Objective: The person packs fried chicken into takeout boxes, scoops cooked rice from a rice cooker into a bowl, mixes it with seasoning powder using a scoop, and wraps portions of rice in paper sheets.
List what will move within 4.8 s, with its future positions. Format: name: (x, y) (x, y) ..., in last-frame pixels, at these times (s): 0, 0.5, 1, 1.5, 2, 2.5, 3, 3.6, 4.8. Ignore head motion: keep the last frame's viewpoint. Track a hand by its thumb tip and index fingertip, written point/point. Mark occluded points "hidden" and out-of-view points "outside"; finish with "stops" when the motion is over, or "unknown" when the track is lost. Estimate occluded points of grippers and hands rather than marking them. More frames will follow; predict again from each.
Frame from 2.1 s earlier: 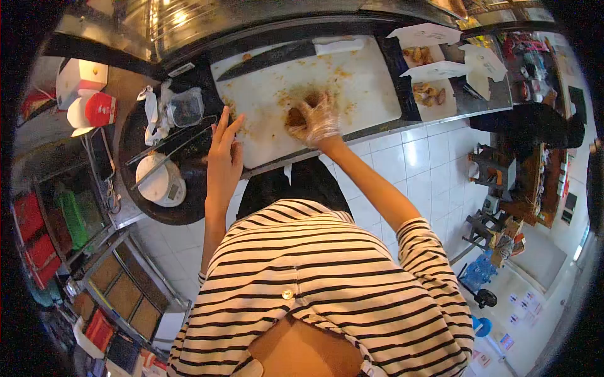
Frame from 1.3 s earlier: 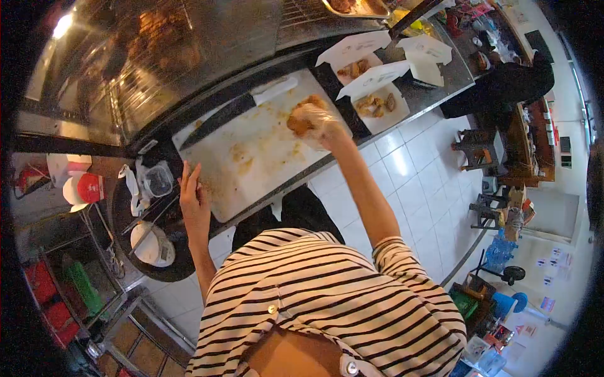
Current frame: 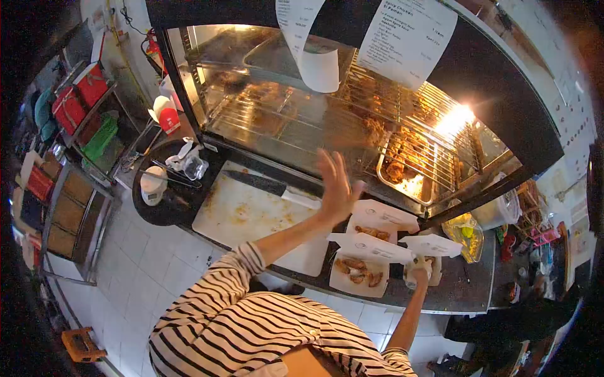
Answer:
sliding glass warmer door: (307, 118) (297, 118) (382, 138) (390, 154) (408, 161) (322, 117) (285, 126) stops
paper order receipt: (308, 42) (308, 42) (308, 42) (308, 42) (308, 42) (308, 42) (308, 42) (308, 42) (232, 173)
left hand: (357, 173)/(327, 149) (275, 117)/(251, 113) (353, 160)/(322, 139) (226, 246)/(230, 229) (373, 212)/(393, 203) (308, 190)/(308, 163) (270, 273)/(277, 270) (247, 256)/(253, 253) (247, 197)/(240, 178)
right hand: (414, 262)/(422, 255) (421, 263)/(428, 260) (418, 261)/(422, 256) (336, 287)/(343, 282) (356, 292)/(361, 286) (405, 219)/(412, 209) (346, 176)/(349, 170) (341, 129)/(343, 124) (324, 119)/(321, 115)

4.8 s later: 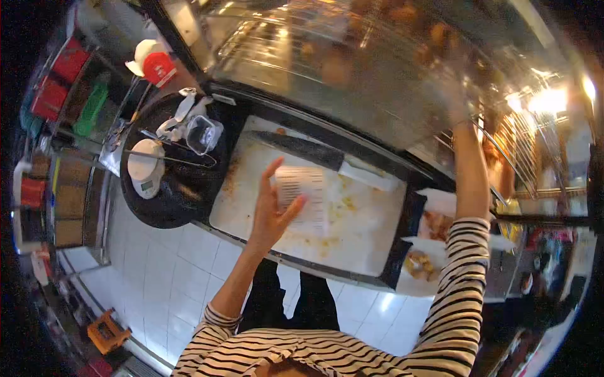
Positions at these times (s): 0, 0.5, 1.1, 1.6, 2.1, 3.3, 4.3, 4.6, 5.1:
paper order receipt: (301, 196) (201, 282) (94, 326) (86, 335) hidden hidden hidden hidden hidden
whole fried chicken piece: hidden (431, 175) (321, 202) hidden hidden hidden hidden hidden (307, 204)
red and white takeout box: hidden hidden hidden (38, 272) (38, 272) hidden hidden hidden (65, 291)
left hand: (305, 200)/(289, 163) (220, 260)/(208, 226) (151, 284)/(143, 273) (129, 311)/(127, 309) (64, 308)/(59, 304) unknown
right hand: (430, 73)/(420, 65) (456, 179)/(445, 168) (258, 198)/(257, 187) (137, 219)/(134, 214) (87, 223)/(87, 221) (36, 269)/(34, 265) unknown

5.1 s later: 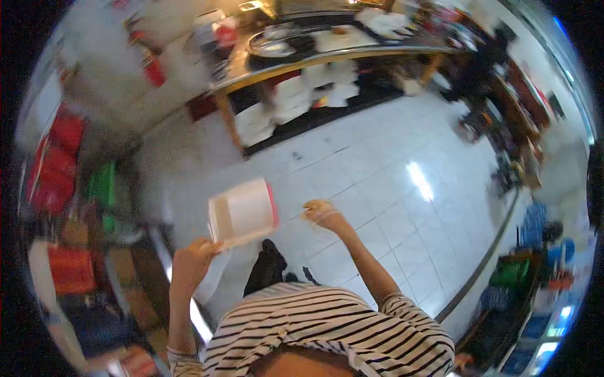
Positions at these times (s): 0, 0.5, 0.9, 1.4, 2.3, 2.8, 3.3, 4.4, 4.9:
paper order receipt: (211, 273) (273, 95) (306, 35) (326, 5) outside outside (374, 6) hidden hidden
whole fried chicken piece: (339, 31) (339, 31) (337, 28) (357, 22) (346, 33) stops
red and white takeout box: (242, 213) (320, 74) (338, 19) (335, 26) (344, 29) stops
left hand: (213, 254)/(218, 244) (300, 60)/(307, 61) (332, 7)/(332, 6) (331, 11)/(334, 10) outside outside (387, 13)/(387, 8) outside (362, 14)/(358, 14)
right hand: (302, 216)/(303, 208) (348, 78)/(349, 78) (340, 28)/(336, 26) (357, 20)/(352, 21) (372, 25)/(372, 23) (380, 34)/(380, 32) (393, 33)/(392, 33) outside (354, 5)/(348, 2)

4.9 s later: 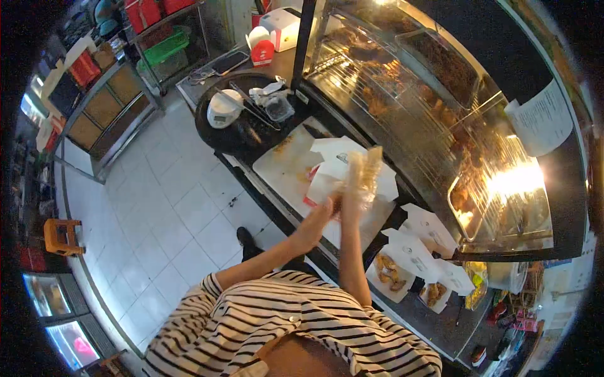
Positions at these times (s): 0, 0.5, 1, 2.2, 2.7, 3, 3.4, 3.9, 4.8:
left hand: (327, 202)/(344, 194) (293, 113)/(292, 125) (96, 134)/(104, 117) (24, 179)/(28, 170) unknown
right hand: (338, 169)/(354, 155) (284, 176)/(284, 166) (189, 83)/(160, 90) (81, 186)/(85, 187) (52, 192)/(54, 194) (56, 200)/(58, 199) (38, 186)/(39, 186) (32, 185)/(32, 185) unknown

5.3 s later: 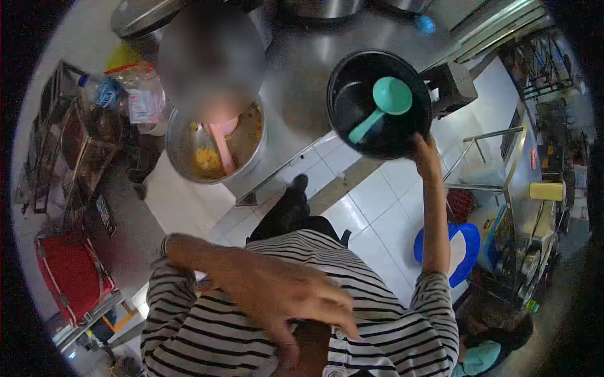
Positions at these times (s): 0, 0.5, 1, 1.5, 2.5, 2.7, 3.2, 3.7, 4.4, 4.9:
black mixing bowl with teal scoop: (379, 104) (345, 84) (356, 54) (356, 54) (356, 54) (356, 54) (356, 54) (356, 54) (341, 61) (343, 55)
left hand: (309, 357)/(345, 338) (457, 163)/(464, 153) (463, 237)/(477, 198) (494, 241)/(509, 221) (500, 275)/(502, 272) (478, 283)/(482, 282) (450, 311)/(458, 322) (444, 312)/(445, 300) (359, 202)/(361, 193) outside
right hand: (415, 133)/(411, 126) (386, 69)/(381, 67) (414, 128)/(404, 129) (401, 183)/(399, 182) (465, 129)/(455, 113) (474, 124)/(468, 109) (469, 173)/(466, 158) (461, 226)/(460, 210) (344, 70)/(350, 70) outside

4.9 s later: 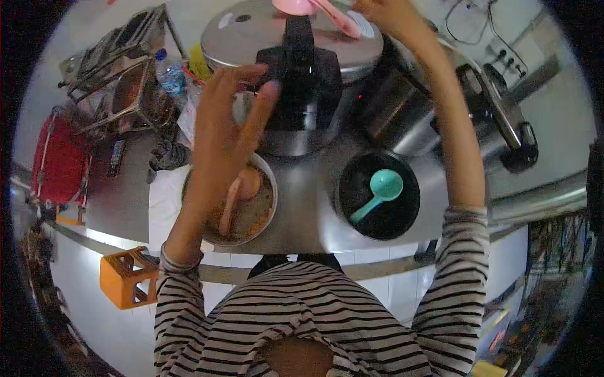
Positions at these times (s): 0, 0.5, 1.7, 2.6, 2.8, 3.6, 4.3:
pink rice scoop: (310, 8) outside (467, 64) (274, 49) (275, 59) (289, 96) (328, 62)
left hand: (277, 94)/(261, 77) (313, 43)/(303, 54) unknown
right hand: (346, 7)/outside outside (467, 92)/(465, 84) (288, 42)/(288, 39) (291, 56)/(289, 51) (305, 86)/(312, 82) (354, 71)/(359, 75)

